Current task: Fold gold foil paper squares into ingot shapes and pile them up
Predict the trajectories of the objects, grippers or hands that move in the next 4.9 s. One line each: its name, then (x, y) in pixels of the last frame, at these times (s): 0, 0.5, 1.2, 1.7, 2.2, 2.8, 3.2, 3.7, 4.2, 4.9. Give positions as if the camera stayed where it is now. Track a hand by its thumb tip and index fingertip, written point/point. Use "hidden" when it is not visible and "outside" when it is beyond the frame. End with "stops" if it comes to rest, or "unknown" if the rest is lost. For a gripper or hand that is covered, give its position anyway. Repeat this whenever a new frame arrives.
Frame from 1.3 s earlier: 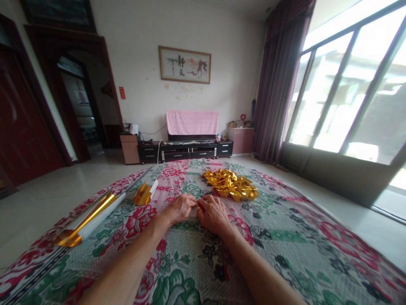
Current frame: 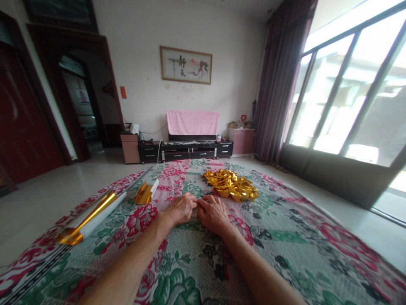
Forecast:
left hand: (193, 209)/(197, 211) (187, 207)/(190, 211) (184, 206)/(195, 209) (188, 214)/(192, 210) (186, 209)/(193, 210) (191, 215)/(193, 212) (193, 210)/(196, 211) (189, 210)/(197, 210) (191, 212)/(196, 212) (189, 214)/(194, 215)

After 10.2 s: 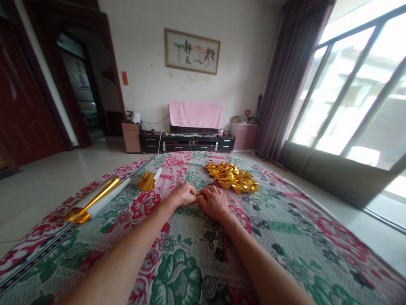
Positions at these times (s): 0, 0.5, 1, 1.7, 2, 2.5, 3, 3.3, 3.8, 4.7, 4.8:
left hand: (195, 199)/(195, 199) (191, 198)/(192, 198) (192, 197)/(191, 198) (197, 207)/(193, 196) (193, 200)/(191, 197) (200, 207)/(200, 202) (197, 200)/(198, 200) (195, 198)/(197, 200) (193, 197)/(201, 202) (197, 198)/(201, 201) (197, 198)/(201, 201)
right hand: (200, 197)/(199, 194) (200, 198)/(199, 194) (200, 198)/(199, 194) (201, 198)/(199, 194) (201, 198)/(201, 192) (207, 195)/(208, 194) (209, 192)/(209, 194) (209, 193)/(208, 196) (204, 195)/(204, 198) (203, 203)/(199, 204) (203, 203)/(198, 205)

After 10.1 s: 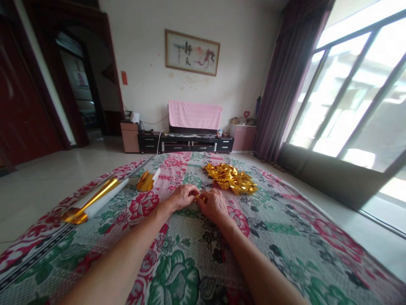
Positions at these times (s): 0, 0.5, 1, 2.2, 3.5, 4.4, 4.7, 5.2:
right hand: (199, 198)/(200, 199) (202, 196)/(201, 199) (199, 198)/(200, 200) (210, 196)/(207, 191) (211, 198)/(205, 188) (211, 199)/(201, 192) (213, 198)/(207, 188) (206, 201)/(201, 202)

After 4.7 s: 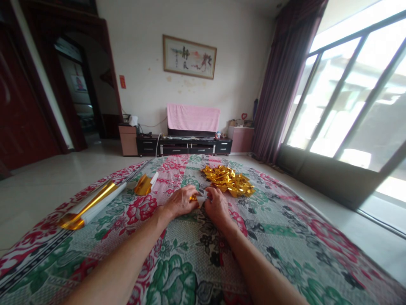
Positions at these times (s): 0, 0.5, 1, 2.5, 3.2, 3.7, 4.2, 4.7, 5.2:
left hand: (197, 202)/(199, 198) (196, 201)/(195, 204) (192, 203)/(195, 205) (193, 204)/(195, 205) (195, 200)/(193, 204) (195, 200)/(193, 204) (195, 200)/(193, 204) (195, 201)/(193, 203) (195, 200)/(195, 202)
right hand: (210, 201)/(205, 190) (204, 204)/(198, 205) (198, 208)/(193, 208) (202, 204)/(199, 204) (204, 204)/(199, 203) (204, 204)/(199, 204) (205, 204)/(199, 203) (201, 203)/(198, 201) (201, 203)/(195, 204)

